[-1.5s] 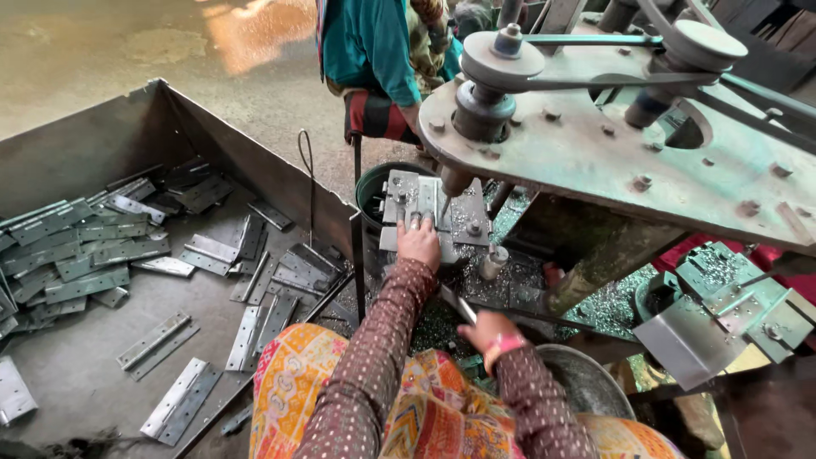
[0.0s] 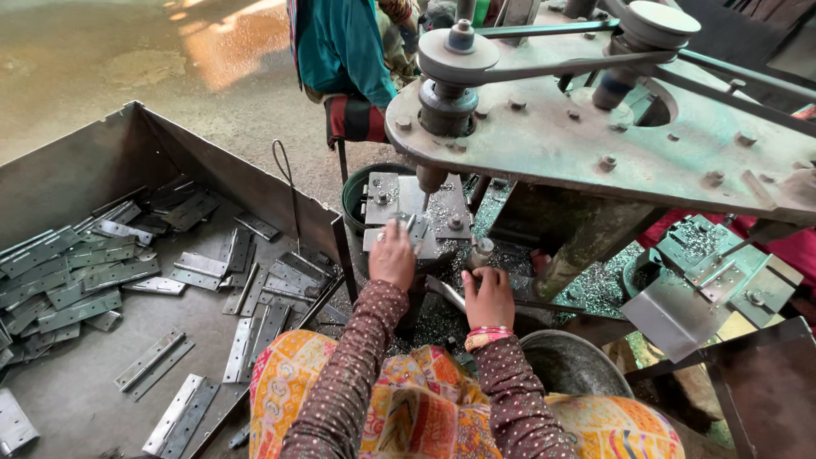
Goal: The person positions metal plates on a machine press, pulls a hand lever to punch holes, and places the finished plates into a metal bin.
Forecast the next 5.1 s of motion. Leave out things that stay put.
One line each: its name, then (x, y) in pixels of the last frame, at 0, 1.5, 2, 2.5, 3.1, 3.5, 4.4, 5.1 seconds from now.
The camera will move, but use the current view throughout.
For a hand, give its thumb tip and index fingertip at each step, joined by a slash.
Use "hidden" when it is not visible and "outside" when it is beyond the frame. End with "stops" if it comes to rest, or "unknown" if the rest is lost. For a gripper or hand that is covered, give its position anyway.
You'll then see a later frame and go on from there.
steel hand lever: (450, 295) (448, 294) (452, 296) (451, 312) (463, 303) (459, 309) (450, 306) (450, 306)
steel hinge plate: (411, 229) (416, 208) (416, 198) stops
steel hinge plate: (181, 416) (181, 416) (181, 416) (181, 416) (196, 376) (174, 389) (375, 267) (412, 232)
left hand: (406, 245)/(399, 233) (417, 239)/(413, 234) (416, 235)/(414, 229) (389, 260)/(387, 247) (213, 389)/(203, 384) (210, 368)/(174, 355) (368, 282)/(372, 272) (413, 263)/(408, 256)
right hand: (466, 271)/(480, 273) (451, 317)/(470, 318) (453, 317)/(473, 321) (462, 323)/(471, 317) (488, 311)/(483, 313) (481, 313)/(478, 315) (470, 314)/(468, 314) (456, 323)/(473, 330)

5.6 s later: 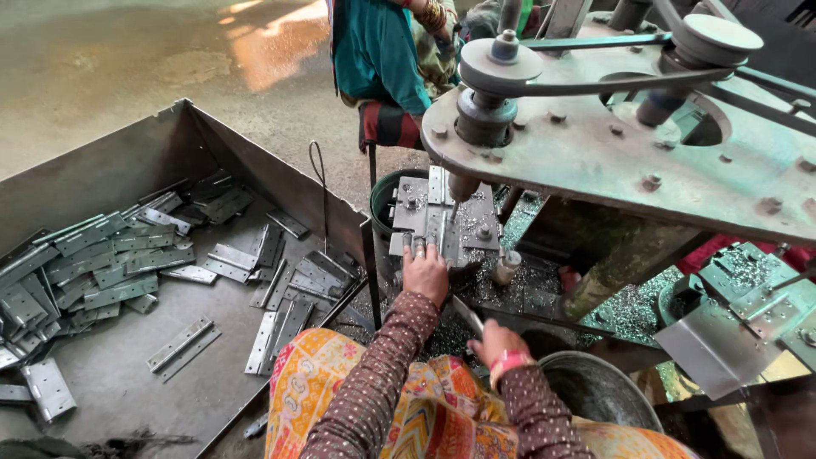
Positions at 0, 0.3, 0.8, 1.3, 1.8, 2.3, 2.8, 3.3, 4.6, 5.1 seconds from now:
steel hinge plate: (437, 236) (438, 221) (439, 216) (437, 213) (436, 205) (435, 208) (436, 239) (427, 241) (445, 230) (441, 224)
left hand: (439, 263)/(434, 257) (441, 243)/(434, 241) (438, 252)/(430, 245) (441, 246)/(435, 247) (436, 240)/(432, 240) (438, 243)/(433, 244) (453, 263)/(444, 258) (440, 258)/(412, 235) (440, 253)/(434, 241) (439, 246)/(434, 237)
right hand: (471, 340)/(491, 332) (472, 333)/(489, 331) (468, 336)/(484, 334) (467, 328)/(486, 330) (468, 327)/(486, 325) (479, 302)/(502, 297) (487, 282)/(517, 271) (487, 284)/(512, 278) (474, 349)/(489, 352) (474, 345)/(493, 348)

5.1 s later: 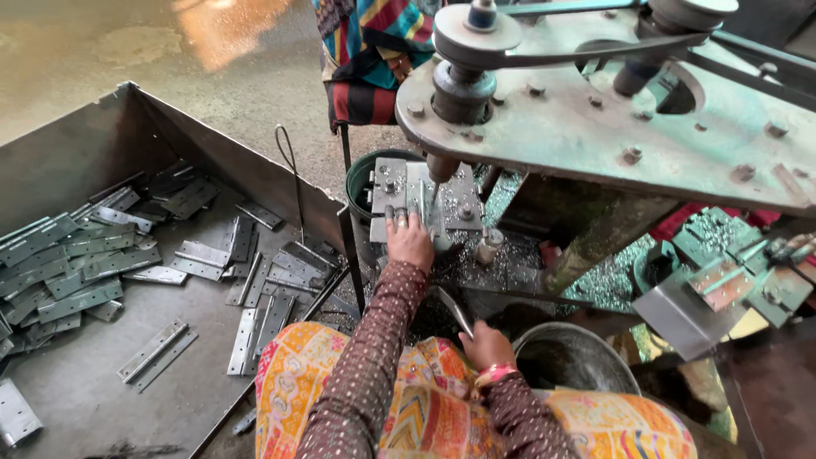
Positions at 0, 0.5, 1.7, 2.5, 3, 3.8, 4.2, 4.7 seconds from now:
steel hand lever: (455, 311) (457, 310) (476, 310) (470, 306) (465, 307) (463, 306) (457, 314) (458, 294)
steel hinge plate: (425, 210) (423, 191) stops
steel hinge plate: (158, 356) (158, 356) (125, 375) (142, 402) (186, 412) (428, 245) (426, 232) (421, 224)
left hand: (423, 233)/(417, 224) (426, 226)/(424, 224) (163, 339)/(159, 330) (195, 358)/(186, 347) (199, 368)/(205, 354) (427, 261)/(418, 246) (423, 242)/(418, 232) (426, 244)/(417, 238)
right hand: (461, 330)/(480, 332) (459, 331)/(476, 330) (500, 317)/(497, 317) (493, 318)/(493, 315) (489, 321)/(488, 316) (471, 321)/(481, 317) (460, 337)/(476, 339) (461, 324)/(480, 320)

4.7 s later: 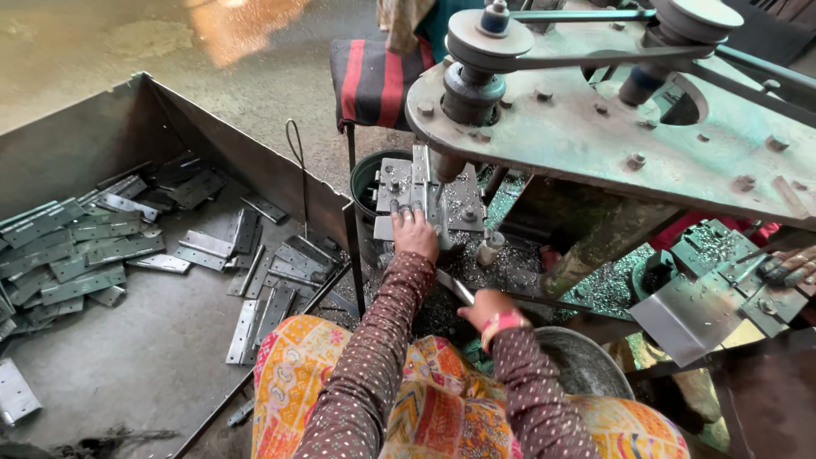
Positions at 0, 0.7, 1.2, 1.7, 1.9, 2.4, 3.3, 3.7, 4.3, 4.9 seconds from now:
steel hand lever: (459, 289) (458, 312) (454, 317) (460, 291) (464, 293) (459, 293) (456, 297) (454, 320) (456, 314) (457, 305)
steel hinge plate: (427, 214) (427, 194) (424, 186) (431, 233) (433, 248) (419, 227) (429, 227) (425, 227) (427, 216) (427, 188)
left hand: (430, 238)/(422, 233) (430, 226)/(428, 221) (420, 215)/(417, 219) (420, 266)/(424, 248) (424, 259)/(426, 249) (424, 241)/(412, 219) (425, 248)/(418, 242) (420, 256)/(416, 246) (423, 249)/(416, 245) (424, 232)/(422, 226)
right hand: (461, 319)/(480, 317) (460, 331)/(476, 333) (453, 332)/(472, 335) (472, 271)/(487, 275) (477, 268)/(491, 269) (477, 270)/(488, 278) (460, 322)/(475, 314) (455, 343)/(471, 344) (456, 343)/(472, 344) (456, 331)/(474, 330)

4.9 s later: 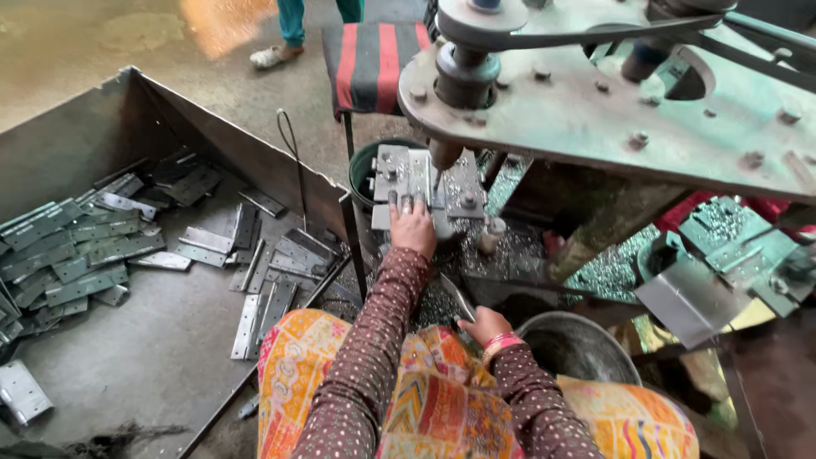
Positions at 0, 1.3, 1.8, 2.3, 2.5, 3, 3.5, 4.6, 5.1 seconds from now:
steel hand lever: (459, 300) (468, 304) (470, 304) (472, 307) (474, 305) (475, 308) (464, 300) (457, 300) (457, 301)
steel hinge plate: (249, 328) (257, 317) (211, 392) (205, 379) (202, 380) (185, 411) (320, 289) (427, 213) (425, 210)
left hand: (423, 227)/(421, 221) (275, 304)/(265, 307) (207, 400)/(192, 366) (190, 363)/(178, 356) (202, 355)/(193, 334) (170, 403)/(167, 380) (307, 301)/(317, 286) (428, 248)/(421, 244) (425, 236)/(417, 230)
right hand: (458, 326)/(477, 325) (495, 311)/(491, 313) (494, 307)/(489, 312) (495, 312)/(491, 313) (497, 310)/(493, 311) (498, 312)/(493, 313) (488, 311)/(486, 311) (459, 330)/(476, 329) (456, 327)/(474, 324)

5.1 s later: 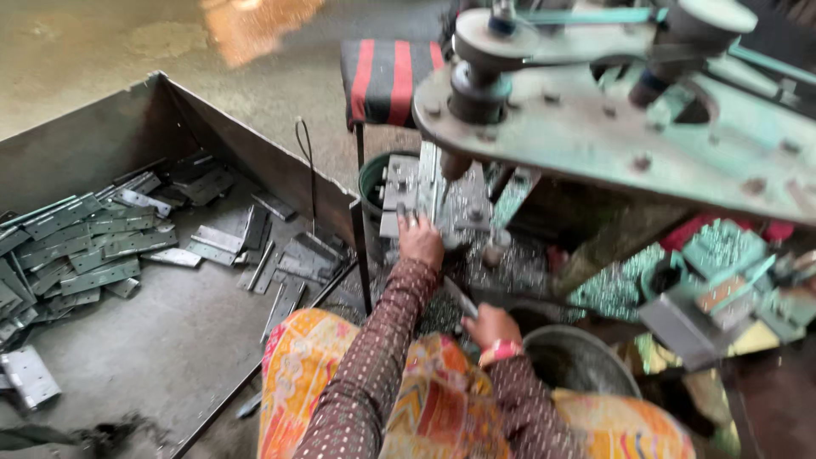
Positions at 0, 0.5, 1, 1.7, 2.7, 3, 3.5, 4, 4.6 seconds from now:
steel hand lever: (462, 300) (455, 308) (459, 293) (455, 314) (462, 284) (463, 283) (460, 298) (458, 312) (460, 311)
steel hinge plate: (433, 208) (428, 205) (430, 195) (427, 184) (415, 219) (430, 219) (438, 219) (433, 214) (431, 205)
left hand: (431, 235)/(424, 229) (429, 233)/(420, 233) (434, 231)/(425, 229) (423, 214)/(421, 211) (435, 229)/(432, 218) (432, 241)/(418, 219) (436, 243)/(425, 236) (429, 239)/(423, 232) (427, 231)/(423, 223)
right hand: (460, 325)/(477, 323) (458, 326)/(475, 328) (457, 319)/(477, 323) (455, 328)/(473, 335) (480, 267)/(495, 268) (479, 267)/(491, 270) (454, 319)/(479, 304) (459, 331)/(476, 330) (461, 325)/(478, 328)

